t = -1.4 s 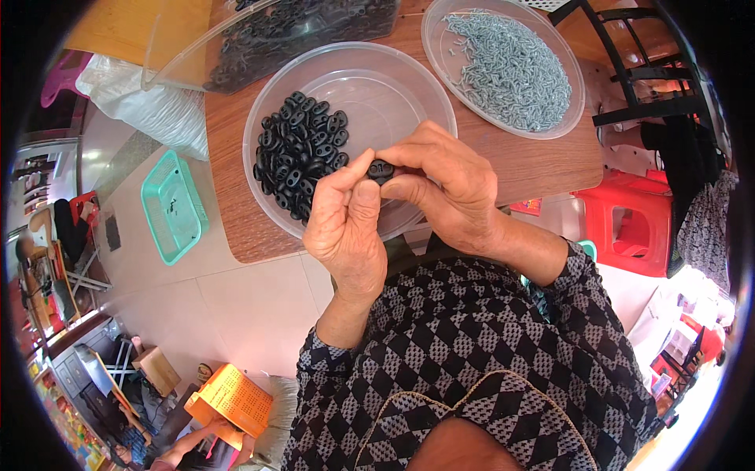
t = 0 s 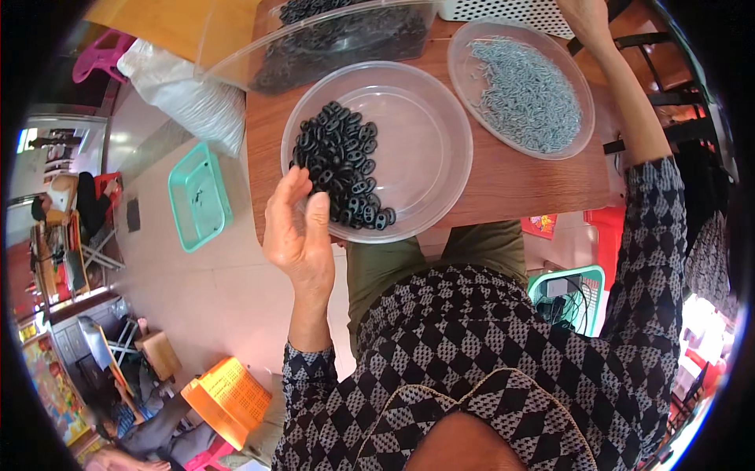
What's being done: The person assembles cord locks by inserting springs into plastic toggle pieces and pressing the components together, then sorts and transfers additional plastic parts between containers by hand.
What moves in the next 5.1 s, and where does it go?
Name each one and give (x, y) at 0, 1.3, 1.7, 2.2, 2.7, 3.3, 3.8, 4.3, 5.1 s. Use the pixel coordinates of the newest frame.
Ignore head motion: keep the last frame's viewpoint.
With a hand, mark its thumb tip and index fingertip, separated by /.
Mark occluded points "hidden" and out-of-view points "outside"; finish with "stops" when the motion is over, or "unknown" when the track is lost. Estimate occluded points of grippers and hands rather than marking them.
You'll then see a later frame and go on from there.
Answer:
clear rectangular bin of black parts: (324, 35) (324, 35) (324, 35) outside outside (321, 1) (335, 10) (335, 10) outside
left hand: (319, 197)/(297, 175) (295, 216)/(273, 189) (195, 112)/(180, 93) (228, 45)/(211, 44) (225, 60)/(219, 49) (222, 62)/(212, 47) outside (319, 8)/(300, 25) (232, 38)/(226, 39)
right hand: outside (550, 299)/(545, 296) (539, 353)/(533, 351) (535, 302)/(537, 306) outside (337, 22)/(315, 14) outside outside outside

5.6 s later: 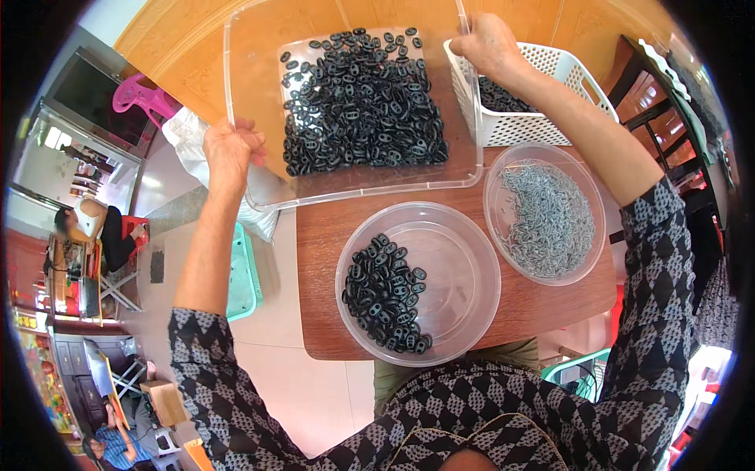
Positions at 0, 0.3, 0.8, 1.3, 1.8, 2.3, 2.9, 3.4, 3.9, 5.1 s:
clear rectangular bin of black parts: (356, 100) (351, 92) (349, 88) (350, 93) (351, 95) (350, 103) (350, 110) (346, 113) (349, 106) (338, 107)
black oval toggle piece: hidden hidden hidden hidden hidden hidden hidden (479, 176) (479, 176) (436, 161)
left hand: (262, 138)/(257, 129) (264, 137)/(255, 127) (276, 137)/(264, 130) (281, 136)/(267, 130) (287, 144)/(275, 139) (295, 161)/(292, 157) (302, 170)/(294, 166) (304, 177)/(296, 170) (315, 208)/(289, 197) (335, 290)/(328, 272)
right hand: (454, 46)/(463, 47) (451, 34)/(457, 30) (453, 22)/(461, 22) (443, 37)/(442, 43) (445, 44)/(446, 51) (449, 49)/(449, 55) (452, 54)/(450, 58) (452, 55)/(451, 58) (490, 110)/(498, 108) (451, 173)/(446, 163)

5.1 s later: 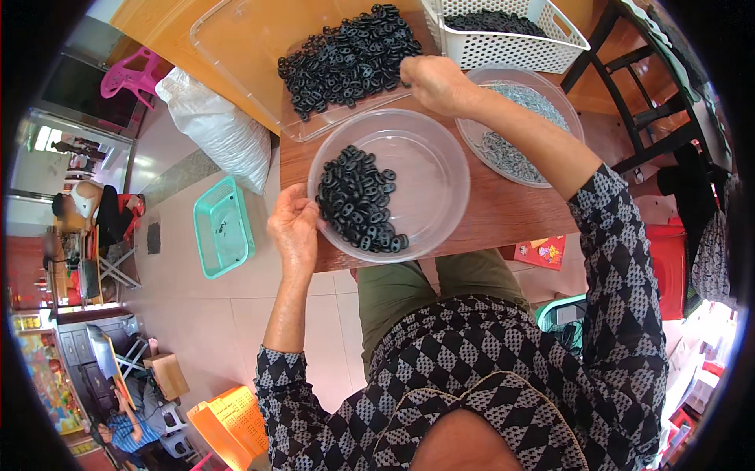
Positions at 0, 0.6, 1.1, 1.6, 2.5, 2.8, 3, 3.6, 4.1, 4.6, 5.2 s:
round clear bowl of black cord locks: (388, 185) (362, 175) stops
black oval toggle piece: (405, 82) (439, 181) (434, 199) (389, 189) hidden hidden hidden hidden hidden hidden hidden
black cord lock plunger: hidden hidden hidden hidden hidden hidden hidden (350, 100) (409, 142) (438, 166) (423, 169)
left hand: (311, 206)/(304, 190) (412, 191)/(408, 177) (421, 195)/(420, 185) (384, 183)/(377, 174) (327, 102)/(323, 94) (339, 99)/(332, 91) (338, 99)/(334, 91) (347, 98)/(345, 94) (405, 142)/(404, 133) (437, 165)/(437, 157) (420, 168)/(422, 166)
right hand: (421, 94)/(416, 86) (444, 171)/(438, 163) (439, 194)/(437, 189) (408, 181)/(402, 173) (448, 169)/(444, 159) (443, 168)/(439, 159) (441, 167)/(438, 159) (437, 155)/(435, 146) (422, 150)/(420, 144) (445, 161)/(443, 150) (494, 98)/(489, 96)

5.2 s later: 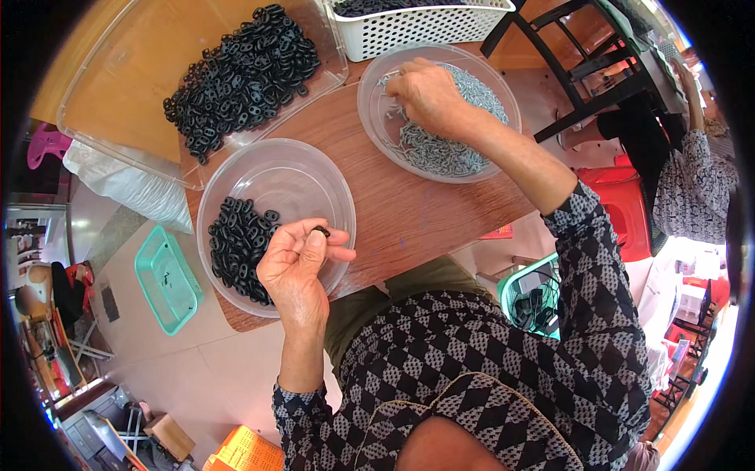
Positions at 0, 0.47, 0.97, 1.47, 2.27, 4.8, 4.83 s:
black cord lock plunger: (321, 231) (314, 231) (312, 228) hidden hidden (261, 254) (260, 253)
right hand: (402, 97)/(396, 96) (386, 96)/(386, 92) (386, 109)/(388, 105) (390, 104)/(387, 98) (364, 127)/(366, 123) (276, 255)/(268, 245) (274, 255)/(267, 244)

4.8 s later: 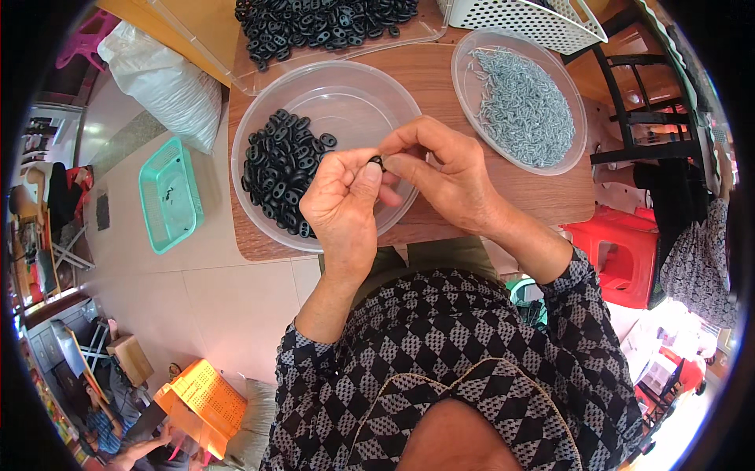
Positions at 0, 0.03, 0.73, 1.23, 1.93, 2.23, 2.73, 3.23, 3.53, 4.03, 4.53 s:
black cord lock plunger: (375, 161) (374, 160) (378, 160) (375, 150) (381, 154) (390, 157) (371, 145) (371, 143) (352, 142) (347, 125) (355, 130)
small metal spring: (385, 159) (383, 157) (383, 152) (383, 149) (390, 149) (386, 146) (381, 141) (381, 138) (361, 136) (357, 119) (364, 124)
black oval toggle piece: (393, 31) (393, 31) (393, 31) (393, 31) (393, 31) (393, 31) (393, 31) (388, 59) (384, 80) (377, 127) (373, 143)
left hand: (375, 166)/(378, 156) (373, 165)/(376, 154) (373, 165)/(377, 156) (370, 156)/(373, 142) (379, 161)/(381, 148) (387, 163)/(390, 151) (367, 149)/(365, 129) (367, 146)/(366, 130) (347, 145)/(347, 130) (340, 128)/(344, 117) (346, 133)/(344, 123)
right hand: (395, 167)/(392, 153) (394, 167)/(391, 151) (395, 165)/(402, 165) (398, 158)/(399, 154) (403, 157)/(410, 157) (407, 162)/(419, 160) (424, 70)/(422, 71) (407, 19)/(411, 19) (407, 25)/(411, 27) (394, 133)/(395, 123) (394, 159)/(394, 143)

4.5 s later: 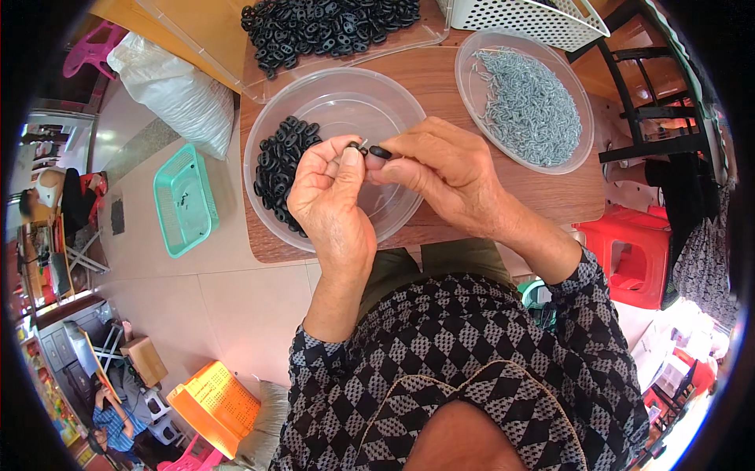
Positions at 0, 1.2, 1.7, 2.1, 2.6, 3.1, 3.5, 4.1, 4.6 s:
black cord lock plunger: (356, 147) (354, 142) (367, 148) (379, 162) (398, 173) stops
small metal spring: (365, 141) (361, 137) (374, 141) (383, 152) (395, 166) (403, 172) (401, 171) hidden hidden
black oval toggle piece: (380, 152) (368, 169) (379, 175) (406, 147) (402, 154) (401, 159) (400, 159) (398, 165) (397, 165)
left hand: (348, 151)/(347, 141) (352, 146)/(347, 137) (359, 149)/(355, 142) (372, 160)/(373, 151) (386, 172)/(382, 165) (395, 175)/(376, 151) (393, 174)/(373, 149) (393, 172)/(376, 150) (394, 172)/(384, 150)
right hand: (392, 174)/(391, 158) (388, 175)/(382, 161) (399, 181)/(385, 163) (417, 147)/(406, 141) (412, 149)/(401, 145) (411, 150)/(404, 152) (410, 151)/(405, 154) (411, 164)/(403, 163) (409, 162)/(395, 157)

